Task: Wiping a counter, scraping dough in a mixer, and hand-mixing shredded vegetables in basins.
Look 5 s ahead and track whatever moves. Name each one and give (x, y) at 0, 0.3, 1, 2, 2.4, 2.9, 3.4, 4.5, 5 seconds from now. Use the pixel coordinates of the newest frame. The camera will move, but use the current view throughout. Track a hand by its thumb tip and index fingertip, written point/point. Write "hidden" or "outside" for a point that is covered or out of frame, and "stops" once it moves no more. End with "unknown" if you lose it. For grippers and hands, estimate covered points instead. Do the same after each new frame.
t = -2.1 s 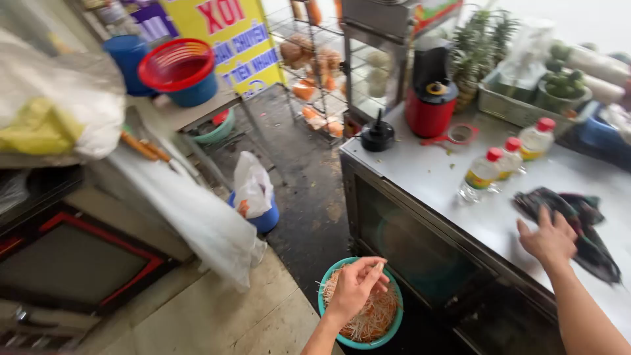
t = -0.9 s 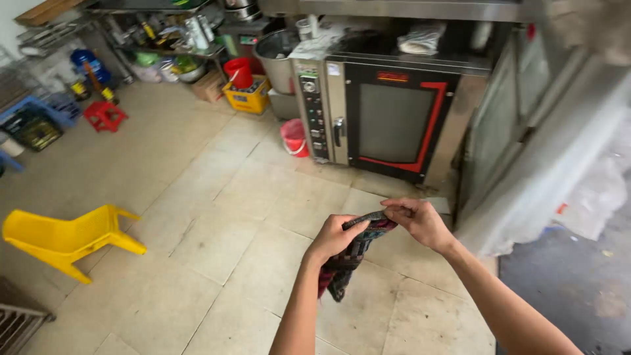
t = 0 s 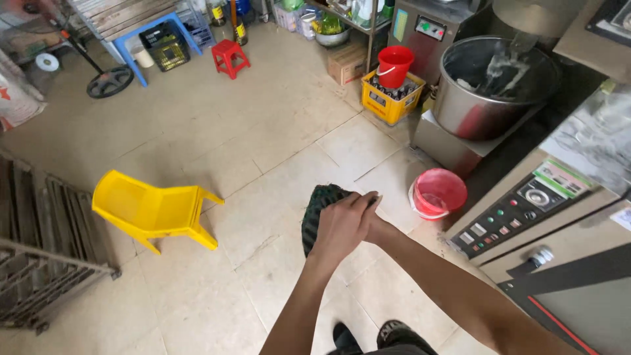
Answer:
dark patterned cloth: (320, 212) (328, 113) outside outside outside outside outside outside outside
left hand: (373, 205)/(373, 193) (284, 63)/(302, 50) outside outside outside outside outside stops
right hand: (339, 217)/(330, 209) (327, 107)/(311, 108) (302, 13)/(305, 7) outside outside outside outside outside outside

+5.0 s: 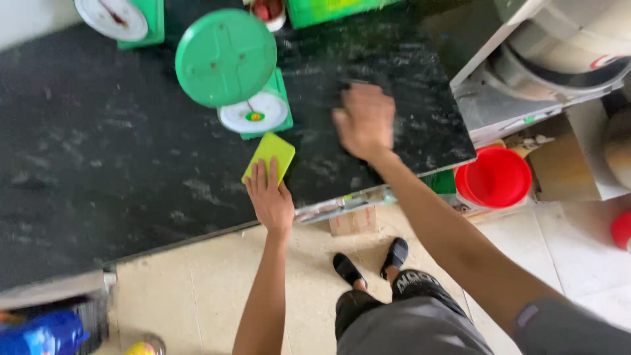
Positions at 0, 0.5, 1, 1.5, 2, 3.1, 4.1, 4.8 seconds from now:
dark patterned cloth: (359, 104) (414, 69) (366, 160) (313, 190) (508, 109) hidden hidden hidden
lime green plastic dough scraper: (269, 161) (268, 163) (259, 163) (246, 167) (404, 162) outside outside outside
left hand: (279, 181)/(271, 159) (278, 184)/(269, 161) (275, 186)/(261, 163) (263, 187)/(248, 175) (439, 206)/(427, 180) outside outside/(620, 255) outside/(623, 254)
right hand: (339, 122)/(351, 100) (386, 84)/(396, 59) (367, 173)/(362, 150) (334, 203)/(314, 193) (517, 163)/(489, 122) outside outside outside

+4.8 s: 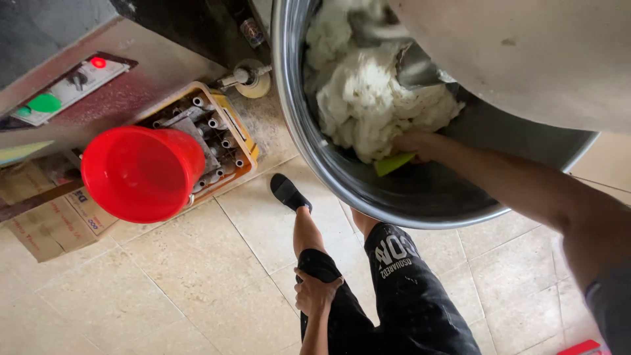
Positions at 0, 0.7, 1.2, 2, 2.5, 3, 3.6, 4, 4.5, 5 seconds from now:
lime green plastic dough scraper: (394, 162) (392, 173) (399, 165) (423, 167) (384, 161) (376, 162) (380, 168) (366, 162) (368, 167) (375, 158)
right hand: (389, 155)/(391, 154) (388, 165)/(390, 159) (392, 151)/(394, 151) (416, 158)/(419, 154) (378, 153)/(379, 151) (368, 154)/(368, 153) (373, 160)/(374, 162) (362, 151)/(366, 149) (362, 156)/(364, 156) (369, 147)/(369, 148)

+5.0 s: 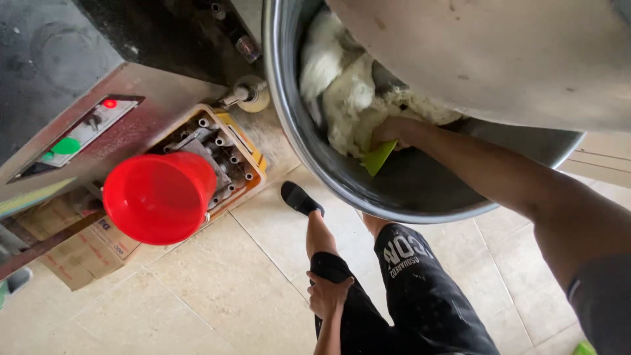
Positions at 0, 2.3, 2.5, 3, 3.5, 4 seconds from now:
lime green plastic dough scraper: (379, 156) (400, 97) (397, 96) (406, 95) (407, 140) (363, 179)
right hand: (371, 145)/(372, 146) (421, 117)/(422, 105) (416, 110)/(416, 98) (419, 118)/(418, 102) (405, 151)/(404, 136) (412, 216)/(416, 138)

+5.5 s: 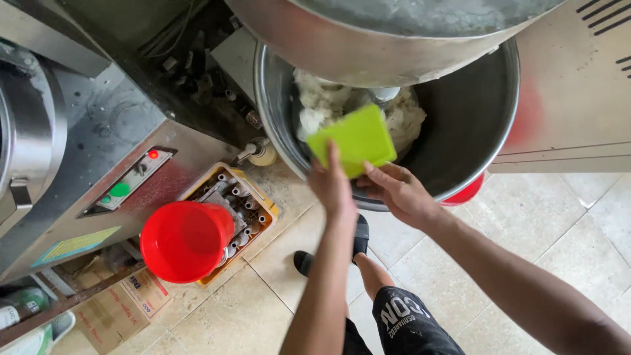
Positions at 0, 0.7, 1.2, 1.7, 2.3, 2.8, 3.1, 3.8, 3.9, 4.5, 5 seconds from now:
lime green plastic dough scraper: (352, 141) (362, 143) (359, 157) (349, 191) (371, 209) (371, 192) (342, 151) (402, 136) (389, 116) (361, 167) (334, 173)
left hand: (331, 141)/(336, 138) (347, 243)/(349, 255) (347, 181)/(355, 190) (332, 183)/(340, 187) (349, 190)/(357, 195) (350, 180)/(358, 187) (323, 160)/(334, 165) (321, 279)/(331, 287) (317, 286)/(325, 298) (326, 278)/(326, 278) (284, 299)/(300, 301)
right hand: (370, 172)/(360, 166) (382, 156)/(385, 159) (373, 175)/(360, 168) (354, 161)/(397, 109) (350, 173)/(396, 109) (356, 218)/(364, 131) (349, 238)/(339, 188) (399, 142)/(405, 147) (390, 137)/(399, 139) (373, 169)/(381, 164) (345, 187)/(366, 177)

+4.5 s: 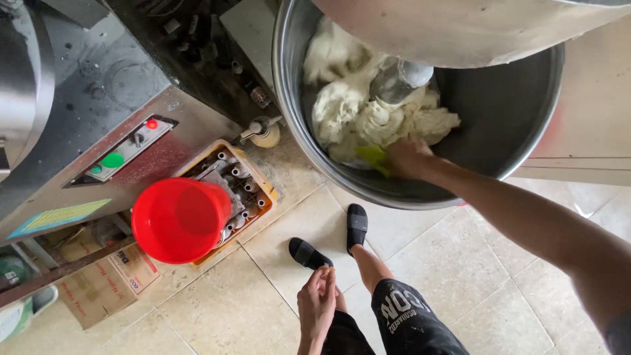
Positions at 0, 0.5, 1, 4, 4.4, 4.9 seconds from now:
lime green plastic dough scraper: (375, 159) (358, 163) outside hidden hidden hidden
left hand: (332, 272)/(331, 271) (291, 293)/(307, 295) outside unknown
right hand: (388, 162)/(395, 157) (370, 180)/(392, 171) outside outside outside outside

